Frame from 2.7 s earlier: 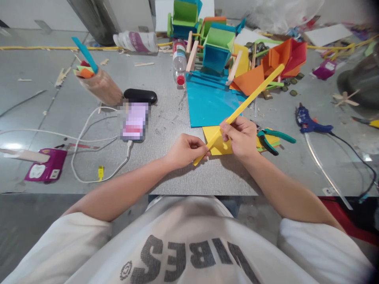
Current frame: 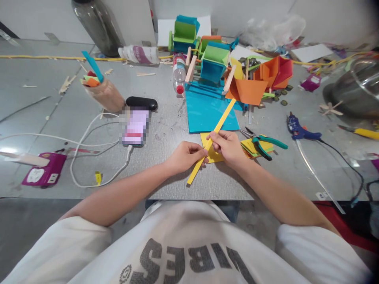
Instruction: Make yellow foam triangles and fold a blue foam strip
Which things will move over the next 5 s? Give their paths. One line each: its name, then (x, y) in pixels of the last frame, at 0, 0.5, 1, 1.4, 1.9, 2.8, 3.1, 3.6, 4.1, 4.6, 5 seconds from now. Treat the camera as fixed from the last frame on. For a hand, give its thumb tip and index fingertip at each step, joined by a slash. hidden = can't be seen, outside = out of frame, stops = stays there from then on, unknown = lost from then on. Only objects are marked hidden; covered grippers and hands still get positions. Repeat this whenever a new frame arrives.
long yellow foam strip: (211, 141) (206, 154) (196, 163) (197, 157) (195, 159) (197, 158) (195, 158) (196, 157) (203, 150) (199, 151) (199, 150)
left hand: (210, 153)/(207, 159) (209, 155)/(208, 160) (207, 153)/(206, 158) (204, 147)/(206, 155) (205, 147)/(204, 157) (209, 151)/(203, 155) (205, 136)/(203, 154) (203, 144)/(203, 154) (206, 150)/(205, 150) (201, 149)/(203, 152) (198, 151)/(198, 155)
right hand: (209, 129)/(209, 139) (219, 118)/(219, 132) (221, 116)/(220, 127) (213, 127)/(215, 137) (211, 129)/(216, 142) (211, 129)/(215, 142) (207, 132)/(212, 142) (208, 131)/(213, 143) (219, 121)/(217, 130) (203, 138)/(207, 144) (207, 133)/(213, 140)

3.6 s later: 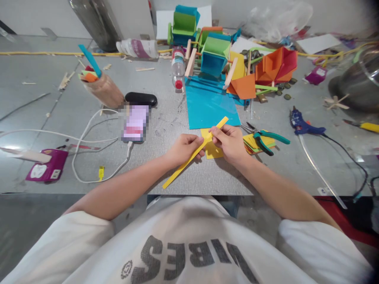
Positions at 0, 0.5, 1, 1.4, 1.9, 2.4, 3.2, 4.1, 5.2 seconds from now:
long yellow foam strip: (196, 152) (203, 146) (200, 147) (199, 145) (194, 154) (185, 164) (192, 156) (228, 123) (214, 120)
left hand: (204, 139)/(203, 150) (206, 146)/(206, 146) (201, 145)/(203, 147) (198, 147)/(199, 151) (202, 144)/(200, 148) (203, 141)/(202, 145) (208, 145)/(206, 147) (209, 144)/(205, 150) (184, 113)/(182, 115)
right hand: (209, 126)/(214, 138) (219, 116)/(217, 125) (203, 133)/(207, 139) (207, 128)/(213, 136) (213, 121)/(219, 130) (199, 138)/(206, 140) (212, 125)/(219, 128) (219, 120)/(223, 123) (221, 121)/(222, 121)

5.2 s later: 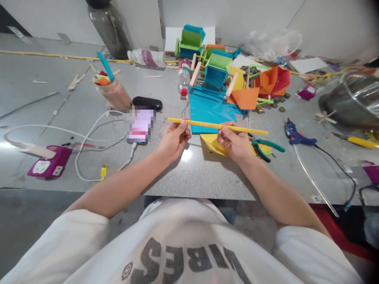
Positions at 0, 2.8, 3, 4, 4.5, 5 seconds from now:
long yellow foam strip: (217, 126) (182, 144) (183, 146) (184, 148) (188, 152) (184, 148)
left hand: (188, 119)/(186, 120) (182, 121)/(188, 130) (185, 123)/(189, 130) (193, 127)/(193, 128) (199, 132)/(200, 133) (203, 140)/(206, 138)

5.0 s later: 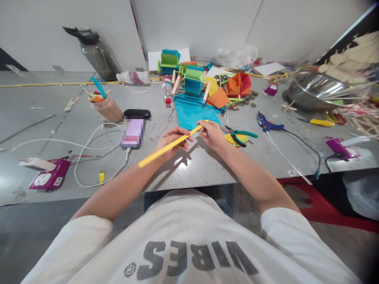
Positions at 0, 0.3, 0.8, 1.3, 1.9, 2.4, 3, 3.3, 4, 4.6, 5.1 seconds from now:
long yellow foam strip: (172, 145) (175, 124) (171, 117) (183, 112) (185, 122) (186, 132) (185, 133) (186, 133) (186, 138) (188, 144) (187, 150)
left hand: (186, 135)/(189, 133) (174, 123)/(174, 123) (134, 100)/(147, 115) (143, 105)/(147, 109) (160, 115)/(165, 119) (168, 116)/(171, 126) (166, 120)/(171, 124) (168, 118)/(171, 123) (175, 122)/(179, 124) (184, 127)/(182, 125) (179, 122)/(183, 119)
right hand: (195, 119)/(198, 124) (201, 116)/(205, 121) (203, 113)/(208, 122) (213, 108)/(217, 110) (204, 113)/(202, 119) (201, 116)/(201, 123) (196, 122)/(199, 124) (195, 126)/(199, 125) (192, 128)/(194, 127) (193, 132)/(195, 134) (192, 138)/(191, 139)

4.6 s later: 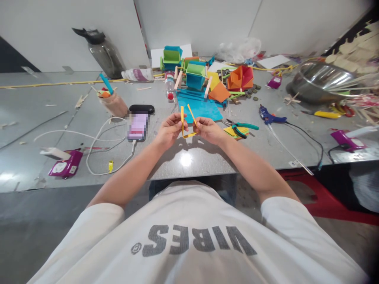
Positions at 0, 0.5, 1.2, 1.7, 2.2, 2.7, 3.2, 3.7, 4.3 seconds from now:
long yellow foam strip: (189, 136) (189, 141) (187, 117) (189, 116) (188, 123) (188, 119) (189, 121) (186, 131) (183, 139)
left hand: (186, 119)/(184, 118) (181, 114)/(184, 111) (156, 105)/(157, 113) (173, 113)/(160, 108) (180, 121)/(178, 121) (184, 114)/(179, 119) (181, 114)/(180, 120) (175, 109)/(177, 124) (169, 106)/(175, 127)
right hand: (194, 123)/(196, 127) (194, 129)/(193, 131) (199, 112)/(206, 116) (202, 109)/(207, 116) (196, 119)/(203, 120) (196, 116)/(200, 116) (199, 114)/(200, 120) (195, 127)/(195, 134) (190, 135)/(191, 140)

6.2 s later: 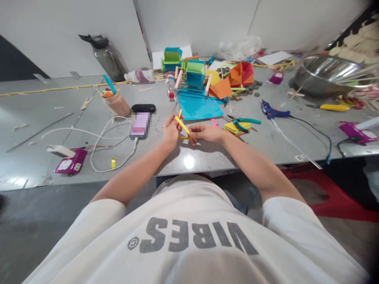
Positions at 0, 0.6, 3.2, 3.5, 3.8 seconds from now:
long yellow foam strip: (185, 136) (186, 136) (200, 139) (209, 155) (183, 130)
yellow foam sheet: hidden hidden hidden (236, 150) (236, 110)
left hand: (179, 116)/(182, 120) (180, 112)/(184, 117) (213, 148)/(205, 150) (216, 148)/(206, 150) (195, 116)/(195, 125)

